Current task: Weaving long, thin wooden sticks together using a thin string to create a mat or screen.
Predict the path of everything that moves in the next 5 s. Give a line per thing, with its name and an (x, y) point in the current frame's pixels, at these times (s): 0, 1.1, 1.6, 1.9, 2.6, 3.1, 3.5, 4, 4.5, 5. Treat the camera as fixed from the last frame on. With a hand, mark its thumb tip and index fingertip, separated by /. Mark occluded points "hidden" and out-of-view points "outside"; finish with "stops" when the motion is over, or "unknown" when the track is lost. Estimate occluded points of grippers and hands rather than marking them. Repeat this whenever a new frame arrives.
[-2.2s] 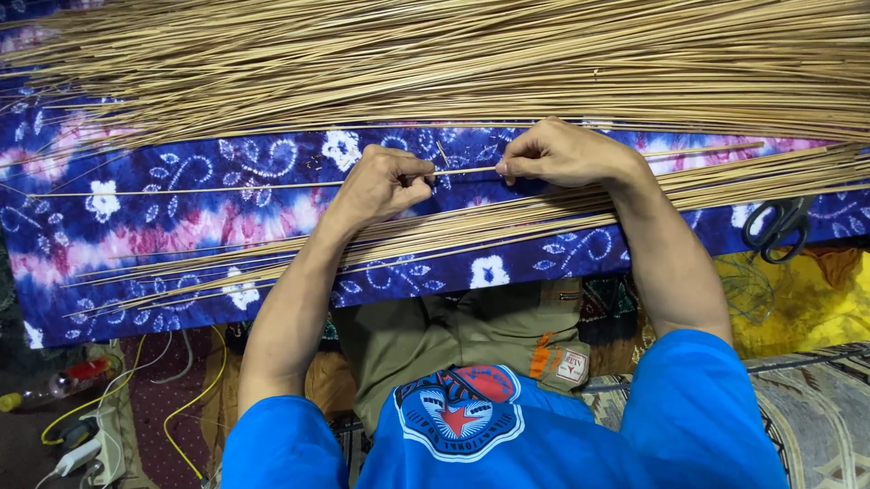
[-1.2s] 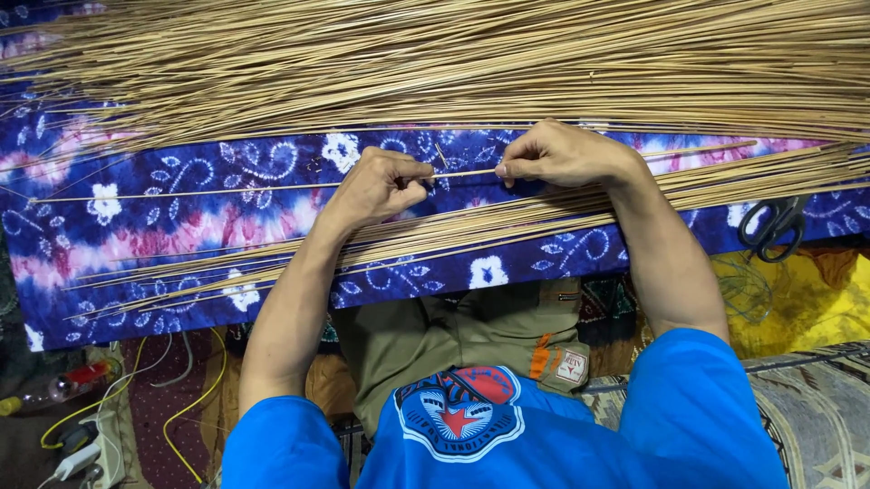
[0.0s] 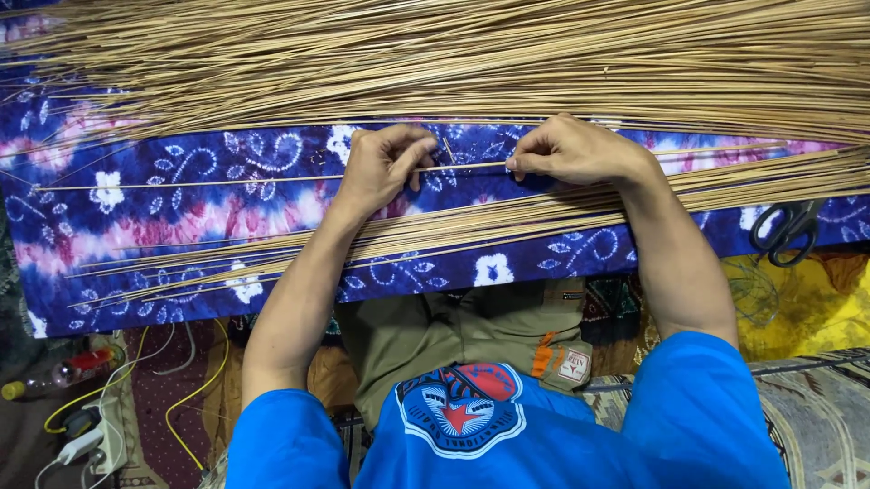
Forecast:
left hand: (431, 144)/(437, 142) (428, 176)/(433, 173) (433, 175)/(429, 176) (429, 174)/(431, 175) (444, 173)/(432, 179) (446, 176)/(436, 180) (448, 182)/(443, 179) (442, 179)/(442, 178) stops
right hand: (510, 164)/(516, 181) (511, 163)/(510, 179) (510, 163)/(511, 178) (509, 163)/(512, 179) (444, 173)/(453, 184) (450, 175)/(458, 189) (459, 175)/(468, 187) stops

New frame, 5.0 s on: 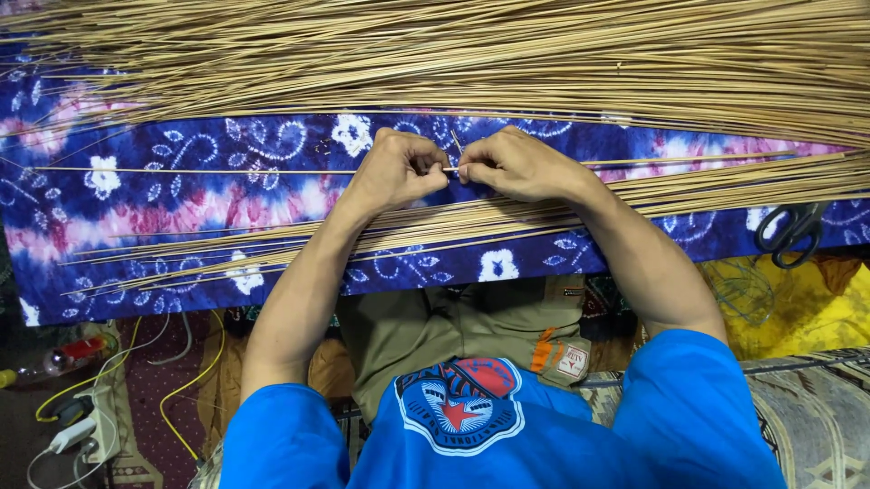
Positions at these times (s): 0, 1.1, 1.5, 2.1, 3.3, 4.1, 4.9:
left hand: (444, 172)/(447, 172) (442, 176)/(451, 172) (444, 175)/(452, 172) (446, 176)/(452, 170) (446, 178)/(453, 169) (437, 141)/(435, 168) (444, 174)/(444, 169)

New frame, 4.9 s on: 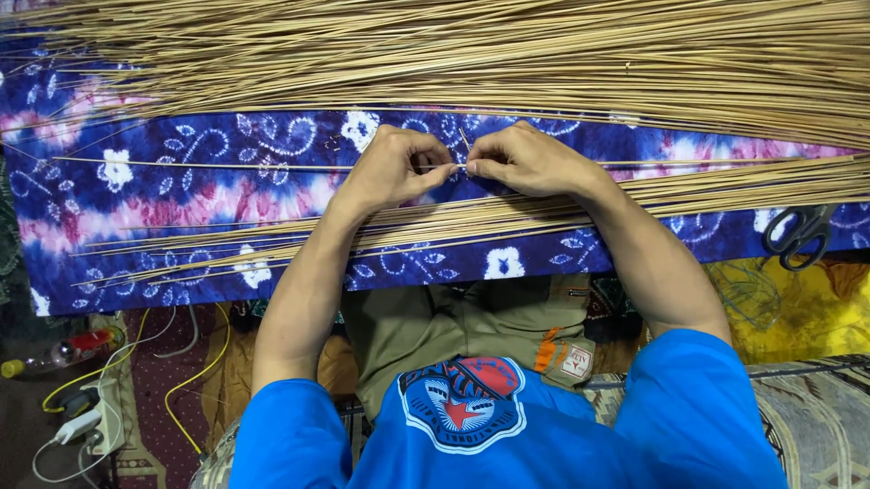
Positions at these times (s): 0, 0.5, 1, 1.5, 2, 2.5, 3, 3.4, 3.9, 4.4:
long thin wooden stick: (454, 166) (455, 166) (458, 162) (457, 155) (456, 157) (456, 160) (466, 158) (473, 178) (479, 210) (468, 219)
left hand: (452, 170)/(452, 164) (456, 171)/(449, 167) (453, 158)/(447, 161) (446, 148)/(451, 145) (441, 134)/(448, 138) (441, 126)/(441, 150) (461, 162)/(459, 157) (451, 182)/(448, 180) (424, 225)/(427, 220) (390, 239)/(393, 236)
right hand: (471, 165)/(476, 180) (471, 165)/(476, 179) (472, 162)/(473, 171) (475, 158)/(474, 168) (476, 161)/(471, 167) (474, 162)/(472, 170) (484, 160)/(480, 167) (514, 177)/(507, 178) (557, 205)/(554, 200) (563, 216)/(560, 210)

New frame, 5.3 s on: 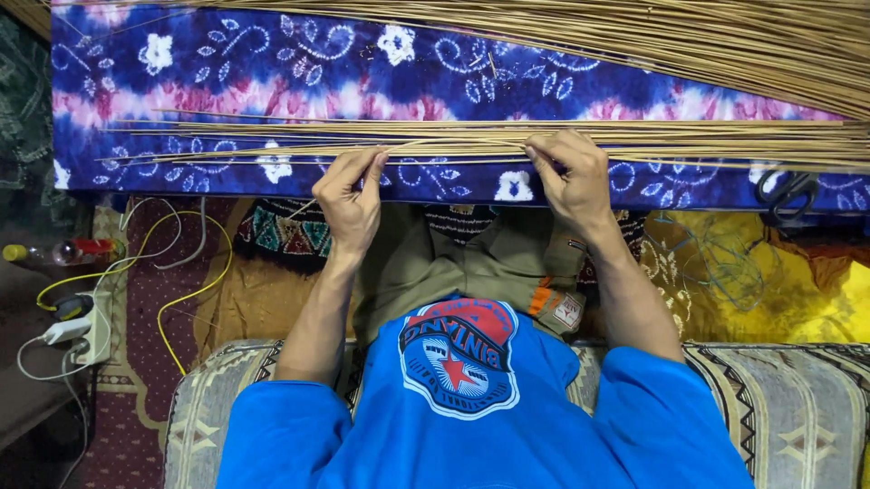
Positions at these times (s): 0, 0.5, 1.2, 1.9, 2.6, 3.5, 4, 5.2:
left hand: (384, 153)/(390, 151) (407, 152)/(408, 146) (406, 143)/(408, 147) (551, 170)/(569, 84) (485, 98)/(505, 48) (527, 141)/(539, 117) (516, 130)/(522, 50) (531, 148)/(556, 74)
right hand: (531, 149)/(525, 146) (492, 146)/(493, 141) (506, 126)/(507, 117) (565, 93)/(564, 66) (564, 99)/(568, 94) (568, 112)/(576, 107) (587, 106)/(588, 97) (566, 93)/(574, 76)

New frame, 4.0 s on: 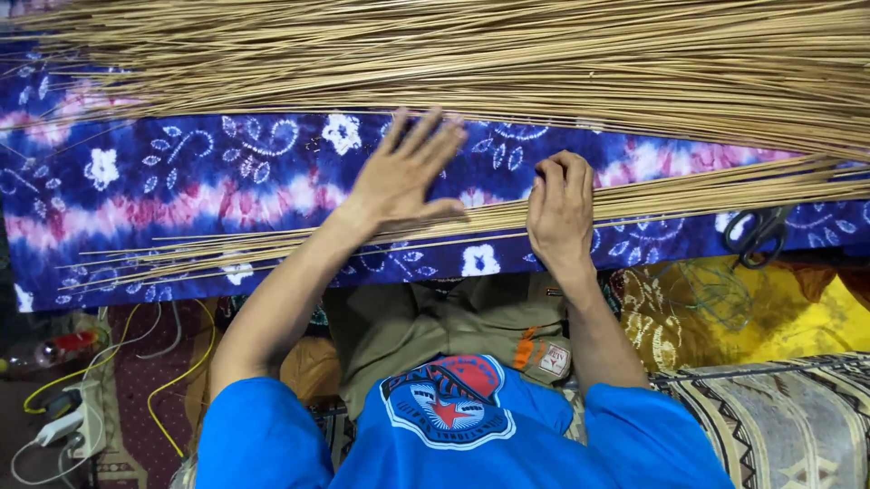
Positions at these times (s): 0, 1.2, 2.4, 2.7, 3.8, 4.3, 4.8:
left hand: (471, 213)/(468, 131) (490, 228)/(505, 152) (414, 213)/(406, 153) (380, 164)/(346, 127) (444, 165)/(411, 125) (392, 153)/(377, 124) (396, 175)/(363, 135)
right hand: (541, 181)/(540, 171) (519, 166)/(525, 150) stops

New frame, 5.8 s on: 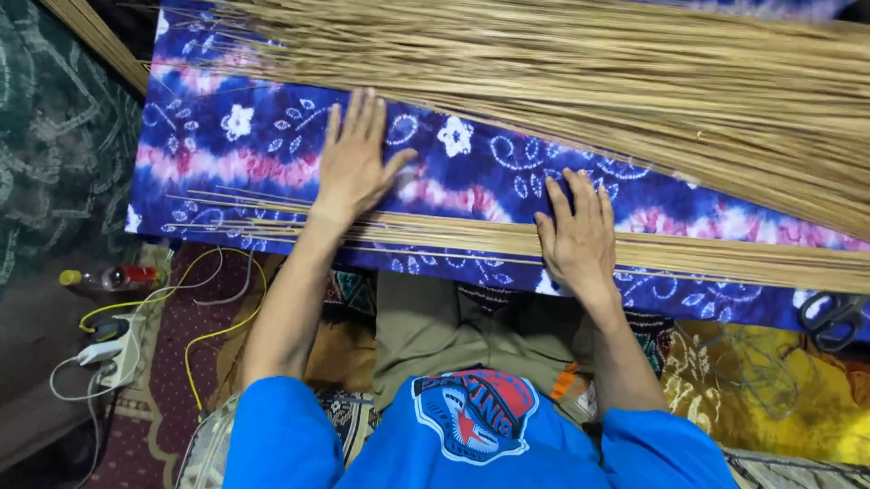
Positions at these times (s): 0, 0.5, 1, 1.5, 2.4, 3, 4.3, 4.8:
long thin wooden stick: hidden hidden hidden hidden hidden hidden (615, 145) (595, 173)
left hand: (419, 148)/(382, 96) (470, 199)/(446, 133) (474, 163)/(443, 116) (534, 231)/(540, 170) (485, 184)/(491, 177) (576, 123)/(579, 114) (562, 117)/(549, 114) (548, 161)/(523, 157)
right hand: (539, 214)/(549, 181) (536, 213)/(549, 180) (535, 215)/(549, 183) (536, 213)/(550, 179) (549, 216)/(563, 187) (702, 141)/(706, 133) (682, 139)/(688, 135) unknown

